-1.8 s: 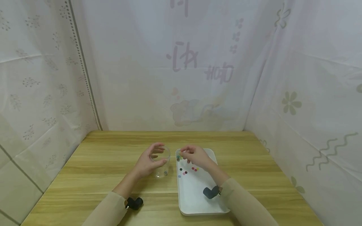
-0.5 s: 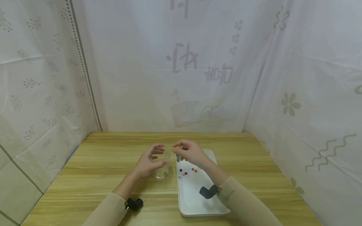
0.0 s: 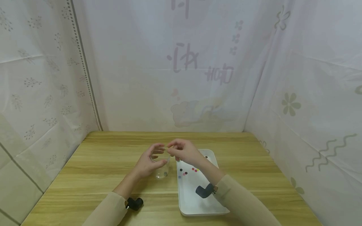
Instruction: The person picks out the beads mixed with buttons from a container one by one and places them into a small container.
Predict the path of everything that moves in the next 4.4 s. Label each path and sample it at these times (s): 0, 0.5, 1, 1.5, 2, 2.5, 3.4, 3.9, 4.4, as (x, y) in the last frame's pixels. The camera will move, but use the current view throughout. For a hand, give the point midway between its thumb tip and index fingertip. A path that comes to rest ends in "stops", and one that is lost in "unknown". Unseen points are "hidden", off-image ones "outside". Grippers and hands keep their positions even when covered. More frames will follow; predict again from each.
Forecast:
right hand: (173, 150) (169, 150) (168, 150) (168, 149) (173, 146) (181, 147) (189, 150) (187, 156) (188, 158)

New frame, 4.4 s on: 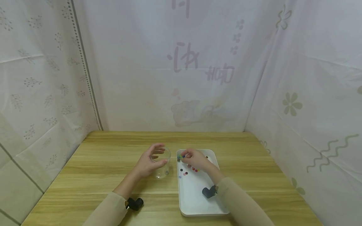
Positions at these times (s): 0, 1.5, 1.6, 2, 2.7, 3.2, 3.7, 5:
brown bead: hidden (179, 166) (179, 166) (179, 166) (179, 167) (179, 167) (179, 166) (182, 158)
right hand: (188, 159) (188, 165) (187, 166) (187, 167) (185, 169) (185, 168) (185, 167) (189, 160)

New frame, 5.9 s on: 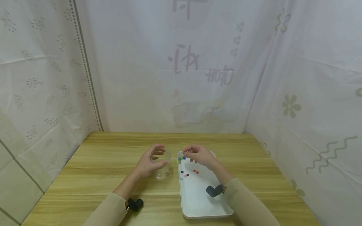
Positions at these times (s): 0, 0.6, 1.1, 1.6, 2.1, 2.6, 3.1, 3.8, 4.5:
brown bead: (184, 153) (182, 147) (179, 145) (173, 145) (167, 147) (164, 147) (163, 148) (161, 162) (158, 176)
right hand: (190, 155) (189, 149) (186, 147) (180, 147) (173, 149) (170, 149) (169, 150) (175, 145) (188, 146)

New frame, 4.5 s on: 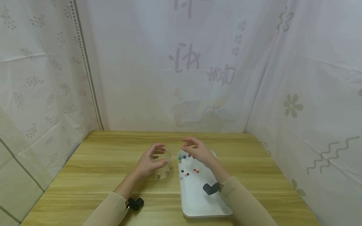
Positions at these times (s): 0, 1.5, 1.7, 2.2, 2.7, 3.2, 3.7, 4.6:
right hand: (188, 145) (187, 161) (187, 161) (187, 161) (188, 163) (187, 164) (187, 164) (187, 160)

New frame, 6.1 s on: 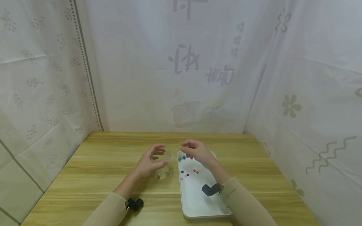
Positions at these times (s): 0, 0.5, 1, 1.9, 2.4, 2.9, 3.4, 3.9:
yellow bead: (181, 147) (176, 146) (170, 149) (165, 151) (164, 150) (164, 150) (163, 164) (162, 178)
right hand: (186, 149) (182, 148) (176, 151) (170, 153) (170, 152) (170, 153) (174, 150) (189, 147)

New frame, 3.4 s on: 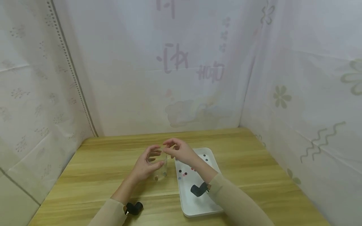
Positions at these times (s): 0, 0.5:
yellow bead: (160, 163) (160, 177)
right hand: (169, 148) (185, 144)

